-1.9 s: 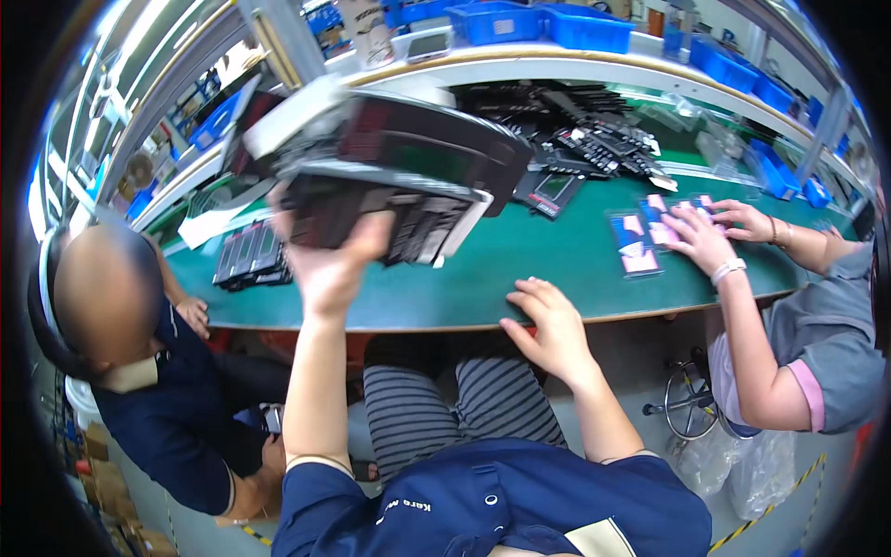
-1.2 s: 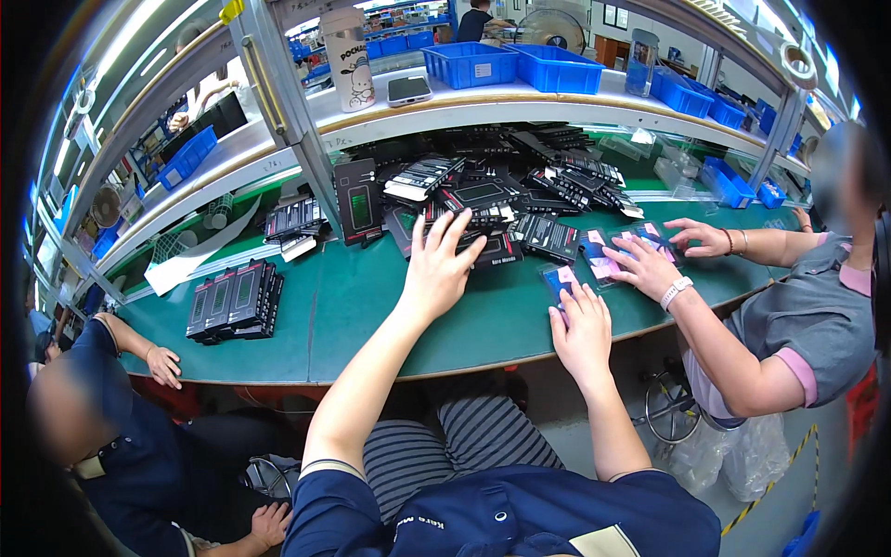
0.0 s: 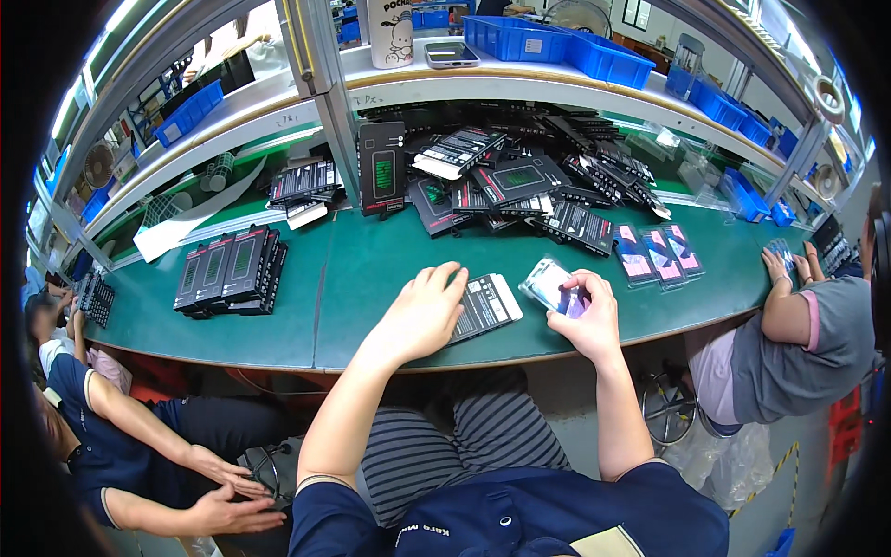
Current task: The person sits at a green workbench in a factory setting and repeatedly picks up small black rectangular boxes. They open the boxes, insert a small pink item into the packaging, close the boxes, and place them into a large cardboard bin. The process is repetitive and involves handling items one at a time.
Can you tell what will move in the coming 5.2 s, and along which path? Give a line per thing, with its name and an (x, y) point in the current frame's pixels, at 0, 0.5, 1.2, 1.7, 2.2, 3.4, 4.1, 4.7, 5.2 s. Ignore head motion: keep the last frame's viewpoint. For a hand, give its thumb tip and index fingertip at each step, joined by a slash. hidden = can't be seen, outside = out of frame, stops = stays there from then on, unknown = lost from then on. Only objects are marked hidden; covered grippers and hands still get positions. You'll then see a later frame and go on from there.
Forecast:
black battery box: (473, 309) (488, 281) (474, 303) (373, 296) (362, 305) (362, 305) (362, 305) (362, 305) hidden
black battery box: (578, 224) (578, 224) (578, 224) (575, 213) (541, 275) (522, 316) (516, 297) (466, 331) (365, 291)
black battery box: (515, 180) (515, 180) (515, 180) (515, 180) (515, 180) (515, 180) (515, 180) (515, 180) (455, 262)
left hand: (474, 318)/(467, 277) (509, 322)/(469, 252) (459, 270)/(445, 264) (370, 300)/(351, 266) (562, 335)/(541, 279) (554, 347)/(539, 292) (523, 260)/(506, 256) (483, 318)/(445, 270) (393, 309)/(351, 270)
right hand: (552, 320)/(565, 295) (531, 295)/(515, 253) (484, 292)/(507, 275) (577, 208)/(594, 198) (619, 249)/(626, 238) (574, 331)/(560, 301) (568, 265)/(560, 251) (492, 375)/(515, 383) (490, 277)/(462, 240)

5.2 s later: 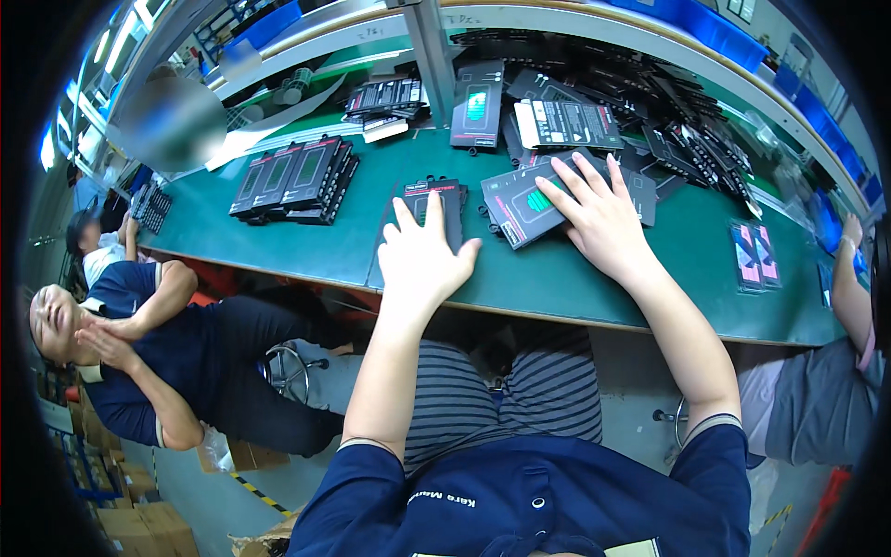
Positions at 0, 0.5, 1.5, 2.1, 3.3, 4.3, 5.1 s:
black battery box: (432, 216) (406, 227) (406, 227) (406, 227) hidden hidden hidden
black battery box: (536, 202) (581, 278) (582, 293) (564, 255) (391, 223) (405, 225) (405, 225)
black battery box: hidden (569, 191) (569, 191) (569, 191) (588, 164) (576, 296) (554, 267)
pink battery in clear tray: (746, 256) (746, 256) (631, 297) hidden hidden hidden hidden
pink battery in clear tray: (766, 255) (766, 255) (766, 255) (766, 255) (766, 255) (679, 275) hidden
left hand: (459, 241)/(421, 193) (596, 311)/(594, 242) (585, 320)/(595, 249) (586, 226)/(555, 212) (398, 206)/(374, 186) (580, 319)/(589, 263) (590, 226)/(555, 204)
right hand: (569, 226)/(547, 180) (600, 317)/(593, 265) (635, 334)/(634, 278) (621, 233)/(608, 210) (617, 226)/(581, 179) (670, 305)/(685, 283) (622, 240)/(616, 217)

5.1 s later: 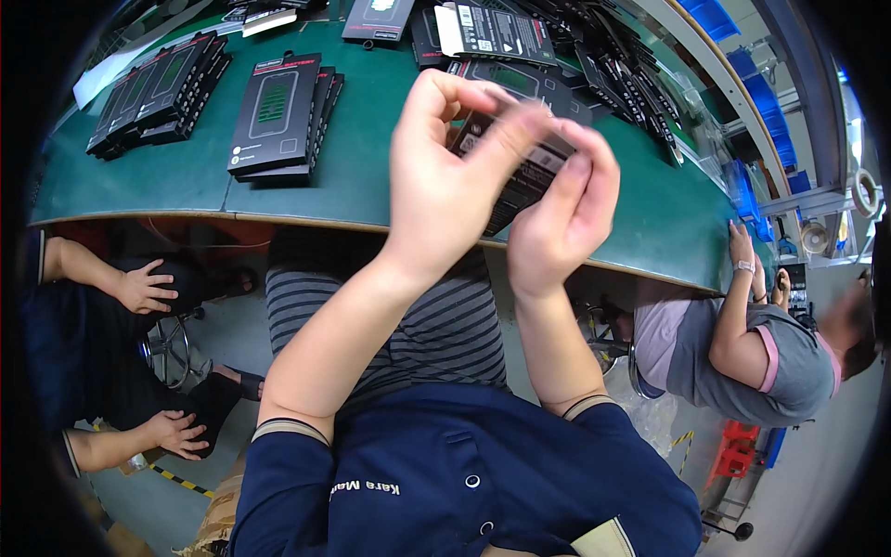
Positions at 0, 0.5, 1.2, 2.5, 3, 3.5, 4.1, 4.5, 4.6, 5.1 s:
black battery box: (515, 160) (518, 154) (279, 91) (178, 72) stops
black battery box: (522, 84) (522, 84) (522, 84) (522, 84) (522, 84) (522, 84) (539, 174) (503, 203) (510, 203) (545, 190)
pink battery in clear tray: hidden hidden hidden (680, 200) (680, 200) (680, 200) (690, 216) (609, 213) (608, 211) hidden
left hand: (530, 128)/(489, 95) (518, 119)/(493, 120) (349, 143)/(349, 115) unknown
right hand: (569, 151)/(565, 122) (506, 169)/(575, 147) (445, 206)/(454, 198) (734, 191)/(733, 170) (694, 224)/(696, 197) (557, 114)/(568, 66) (647, 179)/(660, 163) (596, 241)/(613, 225) (590, 238)/(608, 223) (584, 228)/(594, 176)

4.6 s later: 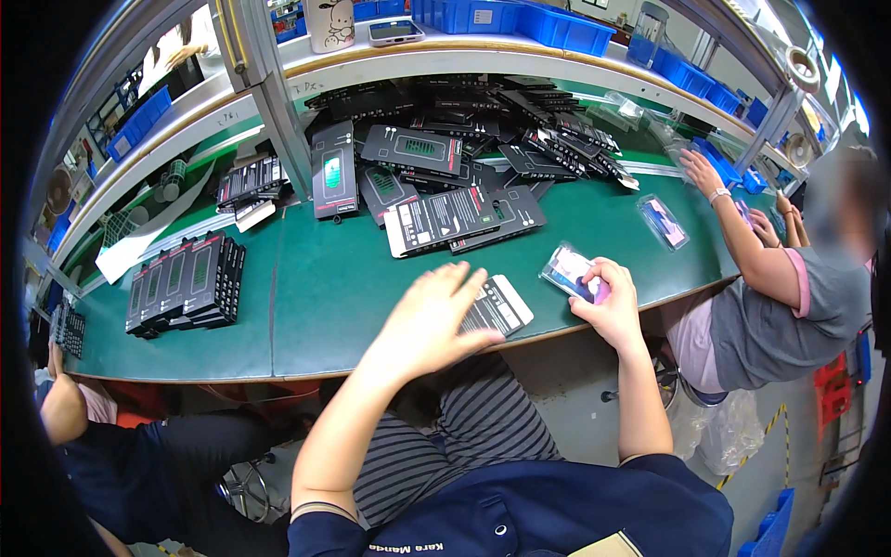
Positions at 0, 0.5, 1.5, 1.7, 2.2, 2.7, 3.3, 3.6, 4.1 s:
black battery box: (483, 312) (493, 297) (484, 293) (437, 316) (331, 314) (339, 310) stops
black battery box: (440, 220) (440, 220) (440, 220) (440, 220) (435, 240) (479, 311) (488, 323) (475, 276) (455, 291)
pink battery in clear tray: (663, 223) (663, 223) (663, 223) (663, 223) (663, 223) (655, 224) (536, 319) (476, 267) (442, 277)
left hand: (495, 337)/(475, 278) (492, 337)/(477, 249) (467, 284)/(455, 280) (401, 288)/(371, 255) (398, 299)/(381, 268) (487, 356)/(482, 316) (492, 353)/(483, 290) (509, 310)/(448, 233) (506, 312)/(421, 251)
right hand: (575, 303)/(586, 282) (544, 309)/(532, 265) (475, 306)/(507, 280) (445, 347)/(472, 342) (487, 188)/(484, 182) (632, 230)/(652, 222) (548, 347)/(535, 325) (527, 279)/(498, 252) (515, 262)/(478, 248)

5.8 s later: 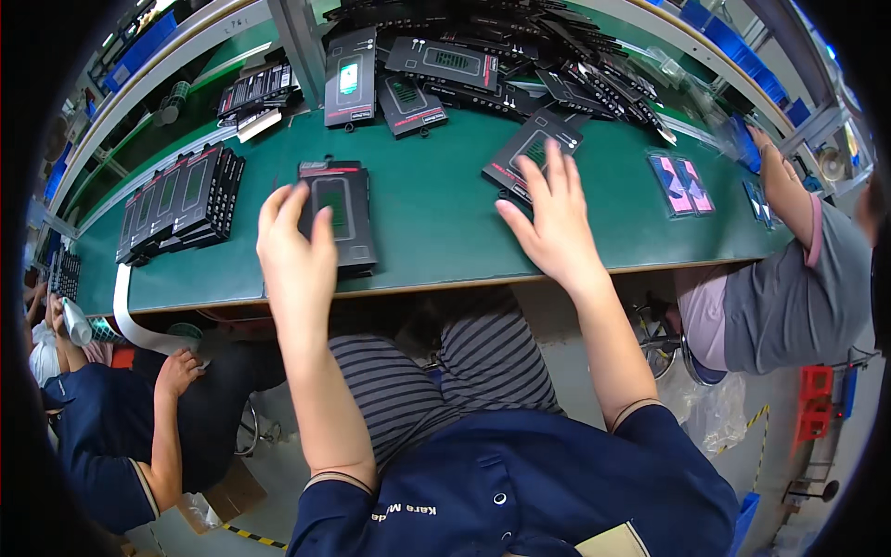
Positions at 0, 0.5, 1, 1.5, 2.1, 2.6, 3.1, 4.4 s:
black battery box: (532, 156) (530, 253) (493, 251) (497, 193) (465, 219) (463, 245) (333, 205) (325, 219)
black battery box: hidden (552, 120) (552, 120) (552, 120) (552, 120) (552, 120) (549, 144) (499, 245)
pink battery in clear tray: (671, 184) (666, 177) (563, 246) (508, 164) hidden hidden hidden hidden
pink battery in clear tray: (695, 185) (695, 185) (695, 185) (695, 185) (695, 185) (695, 185) (695, 185) (535, 243)
left hand: (334, 212)/(309, 175) (506, 277)/(499, 237) (498, 284)/(476, 204) (530, 236)/(447, 128) (464, 192)/(431, 174) (412, 198)/(395, 178) (358, 222)/(305, 171) (495, 276)/(490, 198)
right hand: (488, 223)/(508, 189) (648, 188)/(666, 181) (569, 278)/(566, 254) (567, 178)/(526, 156) (511, 206)/(513, 191) (459, 286)/(498, 287) (509, 189)/(532, 150) (547, 275)/(541, 258)

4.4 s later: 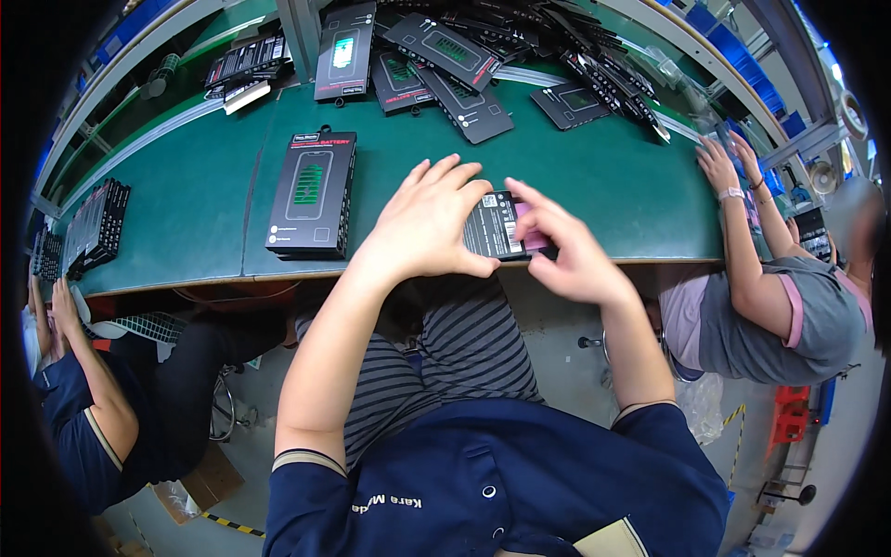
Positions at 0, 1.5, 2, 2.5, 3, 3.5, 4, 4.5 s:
black battery box: (490, 227) (480, 208) (331, 167) (309, 187) stops
black battery box: (466, 104) (466, 104) (466, 104) (489, 193) (497, 235) (494, 232) (482, 186) (484, 204)
black battery box: (443, 49) (443, 49) (443, 49) (470, 102) (494, 126) stops
pink battery in clear tray: hidden hidden (695, 180) (695, 180) (643, 180) (542, 232) hidden hidden
left hand: (483, 259)/(482, 180) (477, 180)/(450, 174) (325, 175)/(291, 124) (497, 232)/(481, 172) (484, 232)/(481, 192) (486, 265)/(491, 186) (518, 197)/(454, 156) (481, 167)/(451, 149)
right hand: (536, 262)/(531, 243) (522, 193)/(550, 181) (443, 211)/(454, 172) (528, 225)/(512, 189) (635, 195)/(648, 183) (541, 268)/(529, 242) (532, 182)/(516, 149) (498, 195)/(538, 170)

